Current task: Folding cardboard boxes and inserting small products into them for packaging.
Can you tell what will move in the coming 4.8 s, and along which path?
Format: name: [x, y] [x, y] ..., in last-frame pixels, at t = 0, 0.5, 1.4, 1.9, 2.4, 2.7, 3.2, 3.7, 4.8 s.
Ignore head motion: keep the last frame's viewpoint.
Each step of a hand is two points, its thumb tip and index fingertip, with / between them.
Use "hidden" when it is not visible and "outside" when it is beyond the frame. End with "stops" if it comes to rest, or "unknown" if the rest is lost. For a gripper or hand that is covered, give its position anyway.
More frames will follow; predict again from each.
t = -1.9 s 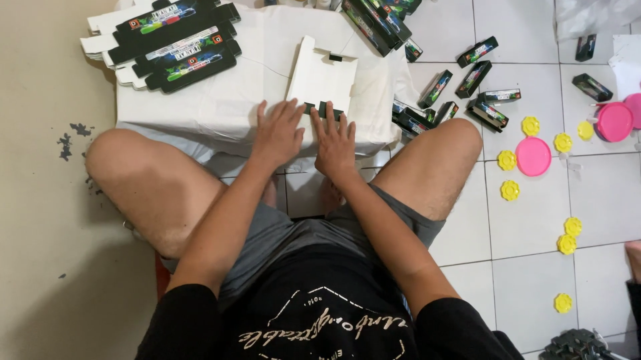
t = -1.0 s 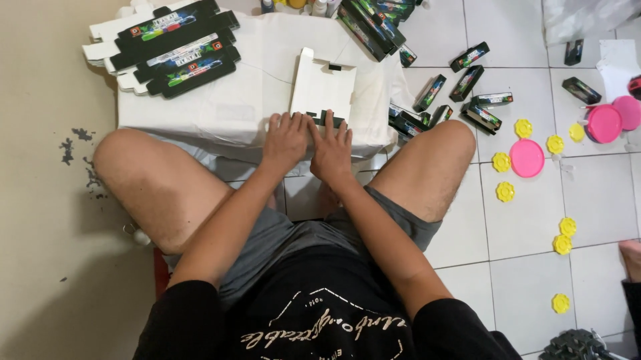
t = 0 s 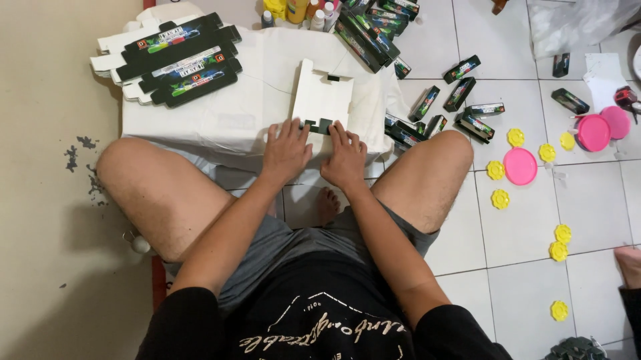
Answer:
black printed cardboard box with white interior: [324, 99] [326, 115] [318, 120] [314, 118] [314, 116] [313, 115] [320, 108] [326, 106] [328, 102]
left hand: [310, 143]/[306, 125] [299, 132]/[301, 139] [306, 136]/[308, 112] [306, 136]/[309, 112] [280, 121]/[279, 95] [278, 116]/[273, 93] [294, 127]/[289, 104] [303, 122]/[284, 118] [310, 123]/[308, 114]
right hand: [331, 164]/[332, 127] [356, 129]/[372, 107] [338, 114]/[346, 102] [316, 120]/[338, 106] [338, 129]/[354, 105] [351, 127]/[358, 109] [345, 132]/[349, 108] [343, 137]/[332, 138] [327, 138]/[323, 135]

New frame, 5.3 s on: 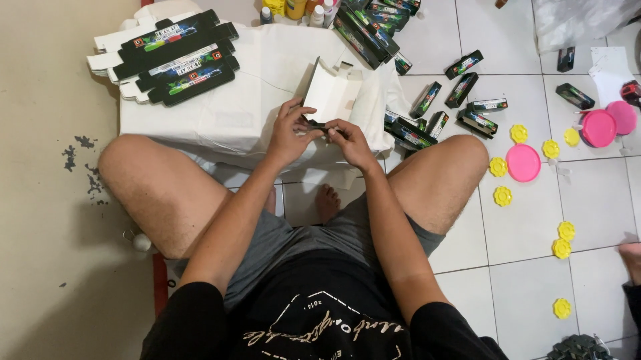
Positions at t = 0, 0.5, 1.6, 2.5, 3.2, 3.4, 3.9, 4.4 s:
left hand: [325, 131]/[315, 112] [313, 125]/[316, 125] [310, 123]/[309, 120] [308, 127]/[314, 129] stops
right hand: [330, 131]/[322, 128] [338, 122]/[331, 122] [320, 139]/[326, 131] [325, 140]/[325, 138] [326, 133]/[321, 130] stops

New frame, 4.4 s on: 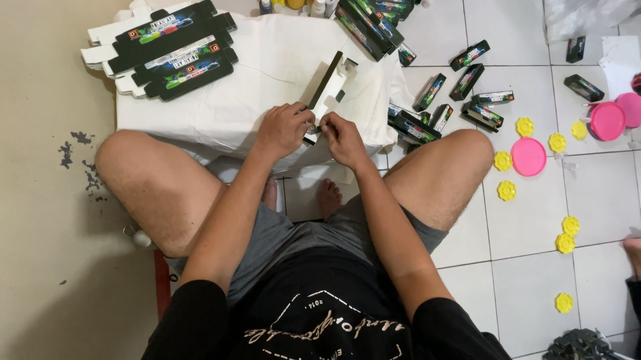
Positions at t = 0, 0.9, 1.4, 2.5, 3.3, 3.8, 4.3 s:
left hand: [308, 123]/[310, 123] [313, 122]/[320, 105] [302, 130]/[313, 101] [316, 133]/[317, 97] [316, 131]/[310, 100] stops

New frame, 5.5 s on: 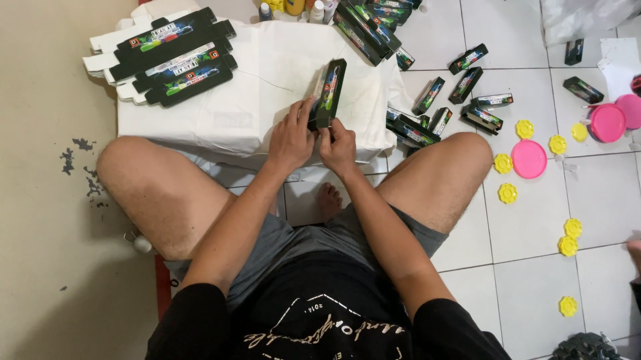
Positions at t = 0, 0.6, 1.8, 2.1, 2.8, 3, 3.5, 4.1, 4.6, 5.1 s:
black printed cardboard box with white interior: [327, 95] [303, 91] [311, 91] [314, 88] [315, 86] stops
left hand: [311, 131]/[312, 96] [293, 101]/[285, 86] [313, 129]/[312, 121] [307, 119]/[309, 118] [304, 115]/[311, 116] [302, 112]/[309, 114] [305, 114]/[312, 119] [309, 114]/[315, 119] stops
right hand: [322, 123]/[319, 131] [344, 122]/[340, 105] [327, 126]/[329, 109] [323, 128]/[326, 123] [323, 128]/[320, 126] [323, 125]/[318, 126] [320, 122]/[319, 123] [320, 126]/[317, 123] [322, 126]/[319, 121] [322, 126]/[321, 119]

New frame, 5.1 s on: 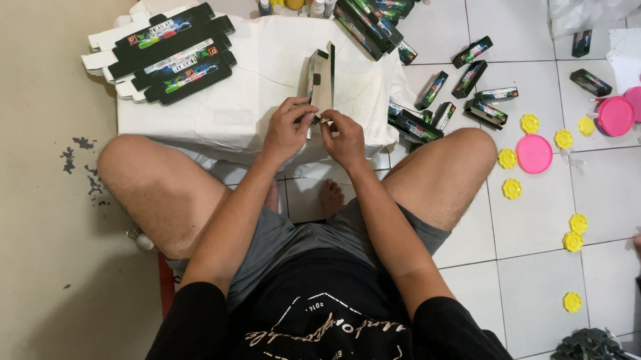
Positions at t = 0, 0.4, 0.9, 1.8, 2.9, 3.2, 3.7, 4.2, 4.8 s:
black printed cardboard box with white interior: [320, 84] [323, 85] [322, 82] [318, 75] [307, 77] [308, 78] [304, 78] [304, 80] [298, 86]
left hand: [311, 111]/[317, 110] [311, 119]/[322, 106] [300, 118]/[322, 104] [314, 122]/[298, 91] [314, 112]/[309, 103] [317, 110]/[311, 104] [318, 114]/[309, 106] [316, 111]/[313, 108] [316, 111]/[301, 99]

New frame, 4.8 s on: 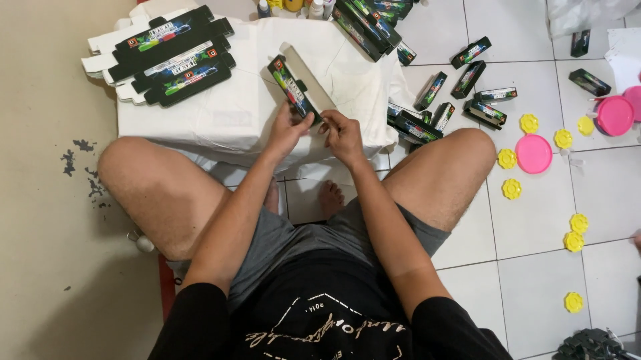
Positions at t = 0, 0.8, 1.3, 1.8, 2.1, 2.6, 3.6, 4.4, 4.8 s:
black printed cardboard box with white interior: [297, 88] [311, 108] [312, 113] [316, 112] stops
left hand: [315, 113]/[300, 101] [278, 105]/[272, 106] [277, 113]/[266, 96] [279, 109]/[275, 109] [286, 107]/[279, 109] [283, 102]/[276, 91] [281, 111]/[289, 98] [294, 114]/[292, 113] [307, 120]/[300, 118]
right hand: [327, 117]/[318, 118] [351, 119]/[341, 118] [349, 117]/[352, 113] [344, 110]/[354, 111] [338, 116]/[350, 119] [349, 108]/[355, 104] [349, 115]/[345, 102] [337, 115]/[342, 111] [338, 119]/[341, 113]

